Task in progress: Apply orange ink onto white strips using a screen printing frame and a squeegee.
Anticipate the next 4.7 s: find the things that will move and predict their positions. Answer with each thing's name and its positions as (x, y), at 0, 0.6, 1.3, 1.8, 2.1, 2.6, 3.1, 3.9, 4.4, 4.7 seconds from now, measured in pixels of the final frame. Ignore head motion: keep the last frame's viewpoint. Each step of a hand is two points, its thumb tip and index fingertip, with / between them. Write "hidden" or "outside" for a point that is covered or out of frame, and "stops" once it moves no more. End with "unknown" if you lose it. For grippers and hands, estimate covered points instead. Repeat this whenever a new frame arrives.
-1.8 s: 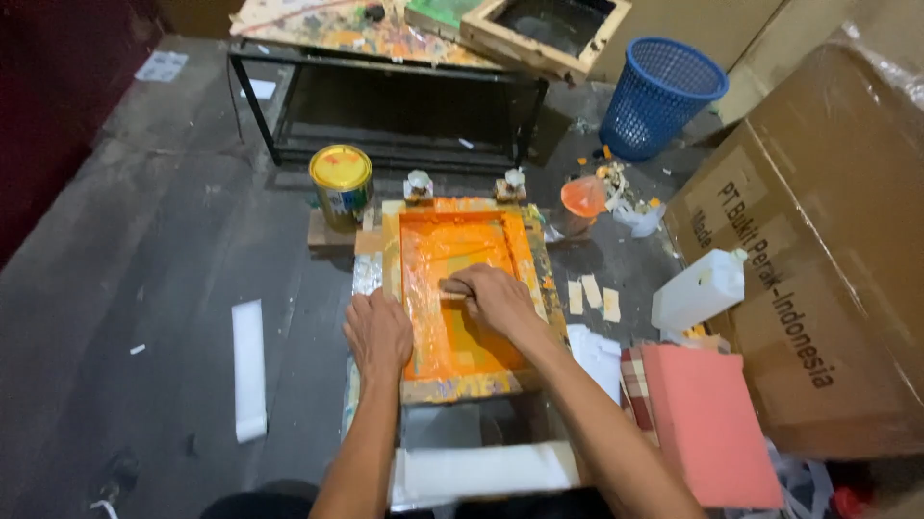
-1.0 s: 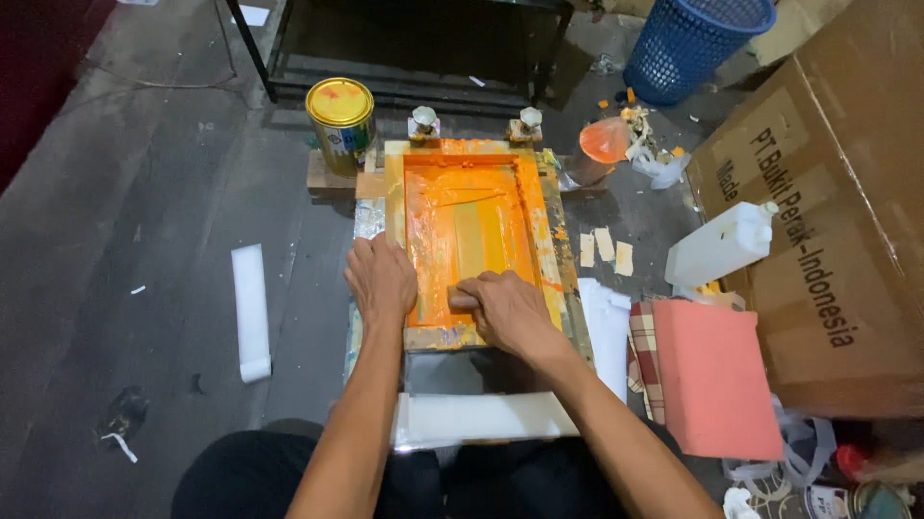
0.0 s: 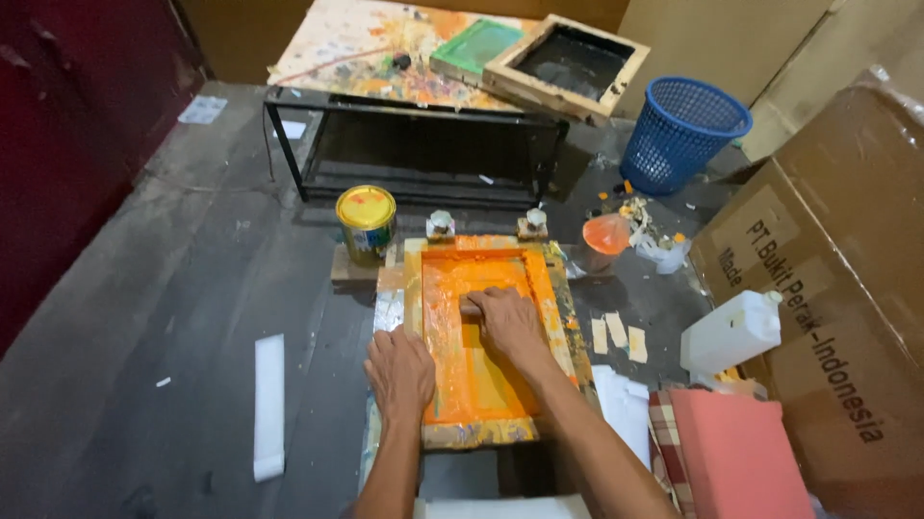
small wooden squeegee: (478, 307) (487, 409) (479, 303) (480, 364) (488, 400) (485, 367) (476, 311) (485, 403) (475, 311) (481, 372)
right hand: (487, 314)/(471, 306) (501, 418)/(494, 419) (484, 313)/(473, 302) (492, 373)/(483, 369) (500, 412)/(494, 410) (492, 380)/(495, 382) (486, 316)/(474, 308) (501, 411)/(502, 416) (484, 319)/(477, 314) (494, 381)/(488, 379)

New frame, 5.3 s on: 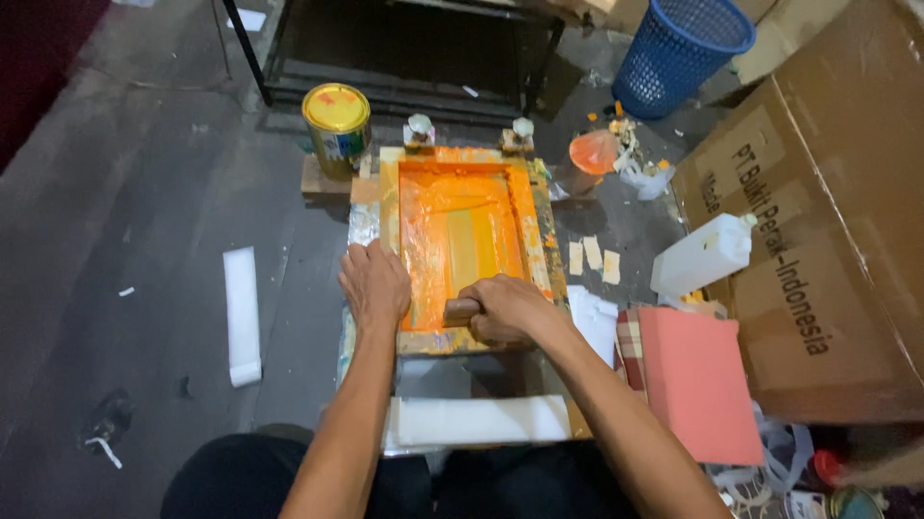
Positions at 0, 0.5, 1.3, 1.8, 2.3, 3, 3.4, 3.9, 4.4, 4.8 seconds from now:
small wooden squeegee: (465, 310) (452, 227) (466, 320) (459, 234) (462, 274) (469, 315) (461, 222) (464, 297) (467, 316) (455, 220)
right hand: (479, 320)/(481, 322) (464, 228)/(456, 229) (480, 327)/(481, 331) (473, 244)/(457, 234) (473, 283)/(464, 278) (481, 324)/(483, 327) (472, 230)/(456, 216) (477, 307)/(464, 300) (481, 325)/(477, 329) (471, 228)/(460, 225)

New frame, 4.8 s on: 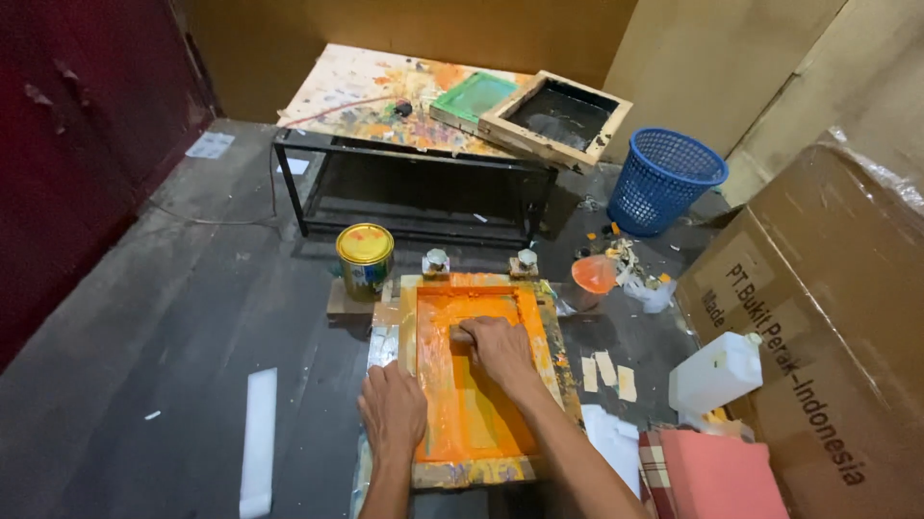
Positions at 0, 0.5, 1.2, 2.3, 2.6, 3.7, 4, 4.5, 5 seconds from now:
small wooden squeegee: (466, 339) (472, 394) (477, 399) (482, 441) (481, 405) (481, 445) (481, 430) (473, 349) (482, 444)
right hand: (482, 346)/(471, 344) (486, 402)/(473, 392) (490, 405)/(482, 403) (496, 454)/(491, 456) (497, 415)/(494, 420) (497, 453)/(498, 457) (495, 448)/(492, 447) (483, 358)/(470, 348) (497, 453)/(486, 450)

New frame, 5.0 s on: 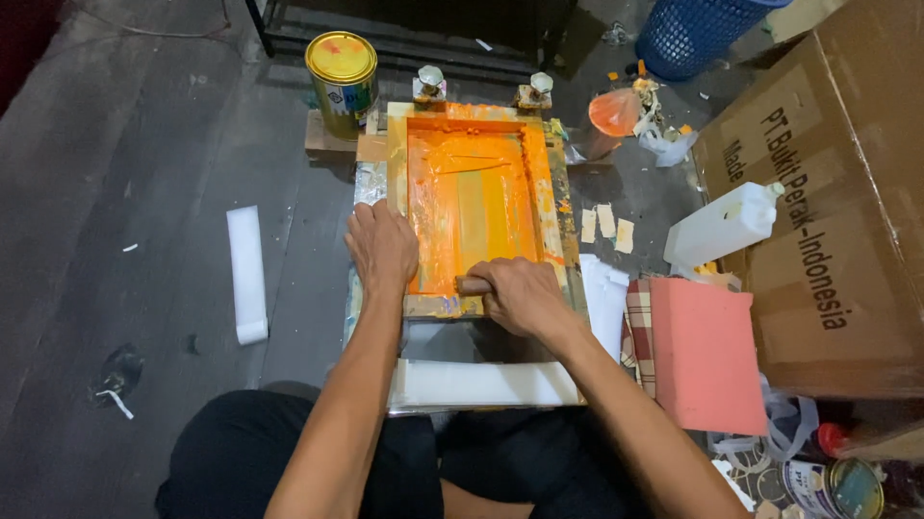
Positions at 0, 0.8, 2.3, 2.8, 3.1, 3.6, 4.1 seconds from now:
small wooden squeegee: (475, 285) (465, 187) (465, 190) (472, 272) (476, 291) (535, 242) (538, 263)
left hand: (394, 211)/(389, 212) (395, 217)/(390, 215) (391, 214)/(390, 216) (394, 214)/(390, 214) (394, 216)/(390, 216) (395, 218)/(390, 215) (386, 271)/(387, 259)
right hand: (491, 294)/(480, 291) (475, 196)/(457, 181) (476, 200)/(461, 188) (488, 281)/(476, 277) (492, 298)/(483, 303) (533, 241)/(556, 229) (542, 260)/(569, 252)

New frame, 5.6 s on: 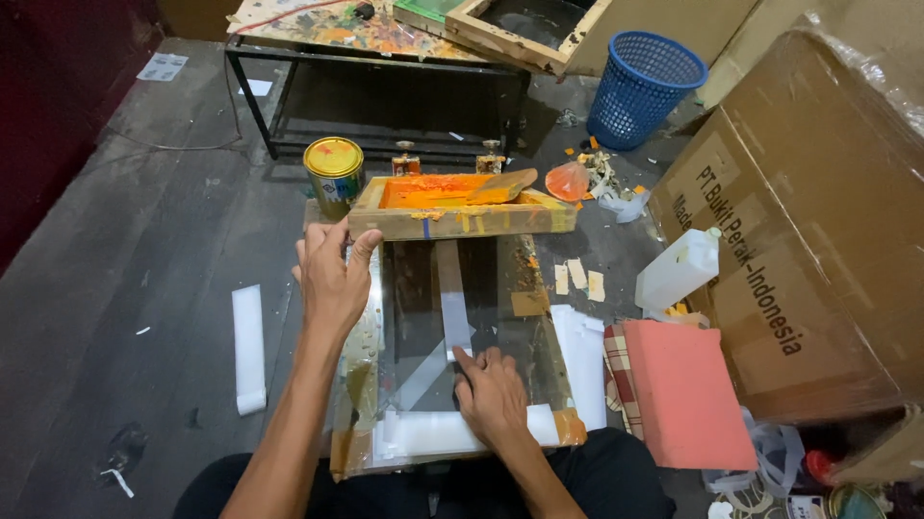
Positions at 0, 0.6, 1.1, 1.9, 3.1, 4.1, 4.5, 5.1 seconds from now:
small wooden squeegee: (502, 187) (502, 187) (502, 187) (502, 187) (502, 187) (502, 187) (502, 187) (407, 104)
orange-inked wooden screen frame: (462, 202) (461, 211) (453, 259) (455, 269) stops
thin white strip: (452, 300) (461, 328) (503, 362) (274, 301) (251, 327) stops
left hand: (373, 233)/(363, 220) (377, 251)/(363, 229) (386, 345)/(365, 304) (245, 300)/(258, 301) (280, 303)/(281, 300) (456, 244)/(447, 241) (423, 181)/(426, 183) (401, 97)/(408, 143)
right hand: (463, 378)/(456, 348) (500, 374)/(502, 348) (549, 405)/(537, 391) (272, 333)/(269, 316) (307, 341)/(303, 336) (512, 258)/(504, 247) (464, 197)/(455, 194) (428, 163)/(416, 163)

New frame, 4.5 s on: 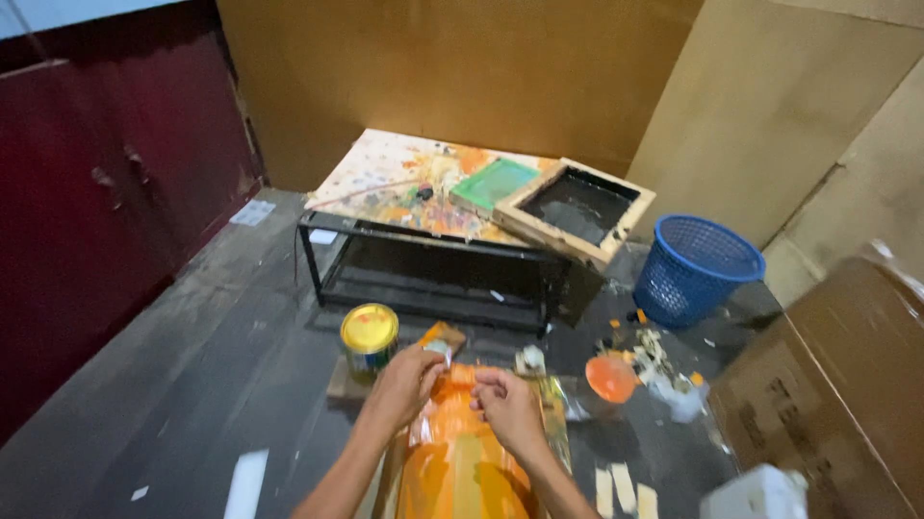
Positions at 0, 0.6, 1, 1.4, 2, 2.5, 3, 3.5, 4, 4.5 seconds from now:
small wooden squeegee: (442, 340) (447, 318) (450, 321) (447, 315) (440, 326) (442, 328) (482, 297) (524, 456) outside outside
left hand: (439, 368)/(443, 367) (435, 268)/(437, 307) (438, 272)/(438, 308) (432, 281)/(441, 328) (422, 291)/(439, 331) (415, 289)/(437, 315) (416, 274)/(439, 290) (459, 419)/(451, 414) outside/(431, 517) outside/(386, 497)
right hand: (483, 387)/(474, 379) (458, 322)/(447, 319) (455, 339)/(455, 343) (458, 354)/(433, 321) (448, 344)/(447, 321) (446, 334)/(456, 323) (491, 300)/(499, 301) (541, 453)/(544, 439) (519, 499)/(528, 474) (525, 514)/(543, 492)

